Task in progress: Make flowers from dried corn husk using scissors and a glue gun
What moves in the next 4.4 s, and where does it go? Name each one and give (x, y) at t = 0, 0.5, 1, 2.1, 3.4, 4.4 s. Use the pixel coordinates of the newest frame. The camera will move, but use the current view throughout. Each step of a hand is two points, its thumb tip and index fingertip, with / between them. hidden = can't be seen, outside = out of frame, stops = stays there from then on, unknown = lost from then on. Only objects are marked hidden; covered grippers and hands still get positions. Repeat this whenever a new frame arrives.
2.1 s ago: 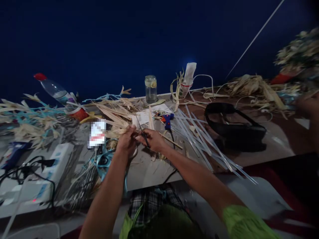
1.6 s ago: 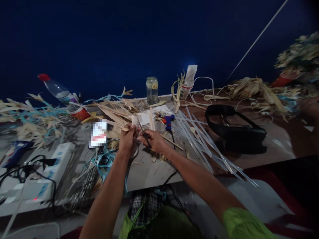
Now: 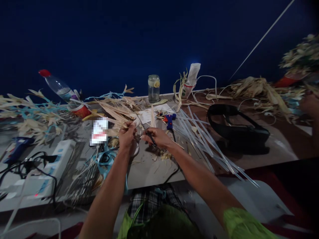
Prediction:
dried corn husk strip: (128, 127) (123, 128) (120, 128) (119, 129) (123, 129) (124, 128)
left hand: (135, 123)/(133, 124) (132, 122)/(130, 124) (128, 120)/(128, 123) (126, 121)/(124, 120) (134, 123)/(132, 121) (134, 123)/(131, 119)
right hand: (140, 139)/(144, 137) (142, 140)/(145, 139) (141, 141)/(146, 140) (142, 140)/(146, 141) (143, 142)/(148, 143) (144, 140)/(151, 141)

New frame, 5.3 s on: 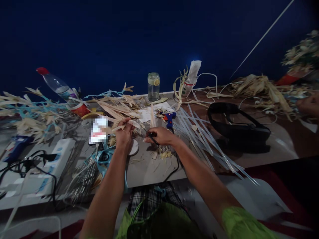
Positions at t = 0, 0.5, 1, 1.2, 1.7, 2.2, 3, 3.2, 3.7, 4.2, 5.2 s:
black-handled scissors: (147, 132) (147, 132) (148, 133) (149, 131) (157, 119) (165, 115) (150, 131) (150, 131) (150, 131) (152, 129) (148, 126)
dried corn husk strip: (123, 126) (123, 126) (123, 126) (123, 126) (128, 127) (127, 128) (123, 126) (123, 127) (123, 127) (123, 127) (131, 127)
left hand: (132, 121)/(129, 119) (133, 121)/(129, 121) (133, 122)/(129, 121) (133, 121)/(131, 120) (140, 125)/(137, 120) (138, 124)/(136, 121) (132, 121)/(129, 121) (133, 121)/(131, 121) (133, 122)/(131, 121) (133, 122)/(130, 122) (137, 123)/(134, 123)
right hand: (144, 142)/(148, 139) (144, 141)/(149, 140) (144, 141)/(152, 141) (145, 138)/(151, 138) (151, 126)/(151, 117) (156, 118)/(159, 113) (146, 140)/(149, 136) (146, 140)/(149, 137) (146, 140)/(151, 139) (146, 135)/(151, 135) (143, 132)/(144, 127)

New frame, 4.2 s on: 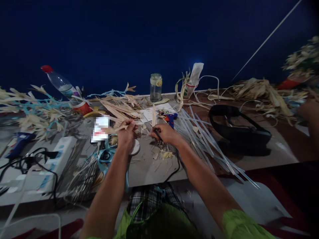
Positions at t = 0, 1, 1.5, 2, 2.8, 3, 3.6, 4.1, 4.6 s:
black-handled scissors: (154, 129) (149, 126) (150, 125) (162, 117) (161, 117) (152, 123) (146, 129) stops
dried corn husk strip: (125, 126) (133, 126) (135, 126) (144, 129) (138, 129) (136, 127) (133, 126) stops
left hand: (135, 121)/(132, 121) (139, 123)/(136, 122) (142, 124)/(139, 125) (152, 129)/(149, 130) (151, 129)/(148, 129) (145, 125)/(143, 125) (142, 124)/(138, 125) stops
right hand: (147, 135)/(153, 135) (145, 132)/(146, 127) (145, 131)/(147, 126) (153, 122)/(156, 115) (153, 122)/(155, 116) (148, 131)/(148, 125) (145, 137)/(145, 133) stops

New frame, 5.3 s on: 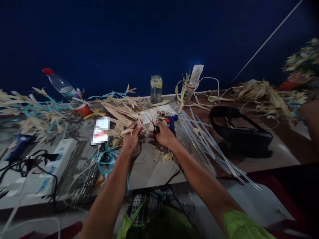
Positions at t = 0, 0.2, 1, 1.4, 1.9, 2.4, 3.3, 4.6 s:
black-handled scissors: (154, 126) (152, 127) (150, 131) (149, 134) stops
dried corn husk strip: (132, 129) (133, 130) (135, 132) (137, 133) (140, 126) (147, 126) (149, 126) (150, 125)
left hand: (142, 125)/(142, 124) (143, 126)/(141, 123) (145, 127)/(141, 123) (147, 128)/(143, 124) (148, 130)/(146, 129) (148, 130)/(147, 129) (150, 130)/(148, 128) (151, 133)/(151, 132)
right hand: (149, 135)/(155, 124) (151, 133)/(157, 119) (151, 137)/(147, 128) (150, 133)/(147, 128) (157, 121)/(155, 122) (151, 127)/(149, 126) (152, 126)/(152, 126) (154, 127)/(153, 123)

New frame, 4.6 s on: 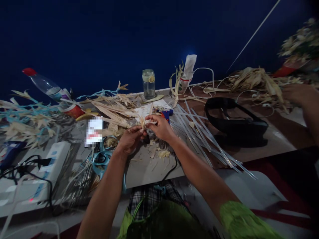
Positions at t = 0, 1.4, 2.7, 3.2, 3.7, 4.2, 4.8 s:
blue hot glue gun: (167, 115) (167, 115) hidden (163, 114) (162, 114) (161, 113) (153, 119)
dried corn husk strip: (143, 123) (138, 122) (130, 121) (128, 120) stops
left hand: (145, 131)/(144, 130) (142, 127)/(139, 128) (133, 124)/(132, 124) (131, 124)/(130, 124) (130, 122)/(129, 123) (131, 123)/(130, 123) (128, 121)/(128, 122)
right hand: (147, 124)/(146, 120) (156, 112)/(154, 111) unknown

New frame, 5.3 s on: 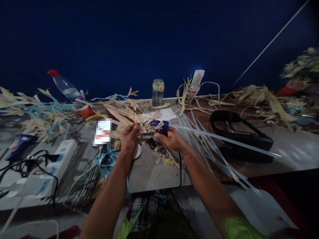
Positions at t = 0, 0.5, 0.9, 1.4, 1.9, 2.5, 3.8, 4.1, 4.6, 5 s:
blue hot glue gun: (162, 127) (162, 126) (162, 126) (162, 126) (163, 126) (164, 126) (173, 121) (171, 124) (170, 128) (168, 129)
right hand: (157, 134)/(159, 136) (158, 134)/(157, 134) (157, 134)/(156, 133) (157, 134)/(156, 133) (158, 133)/(157, 131) (158, 133)/(156, 129) (166, 124)/(163, 129) (167, 119)/(166, 125) (167, 123)/(167, 124) (166, 123)/(165, 128)

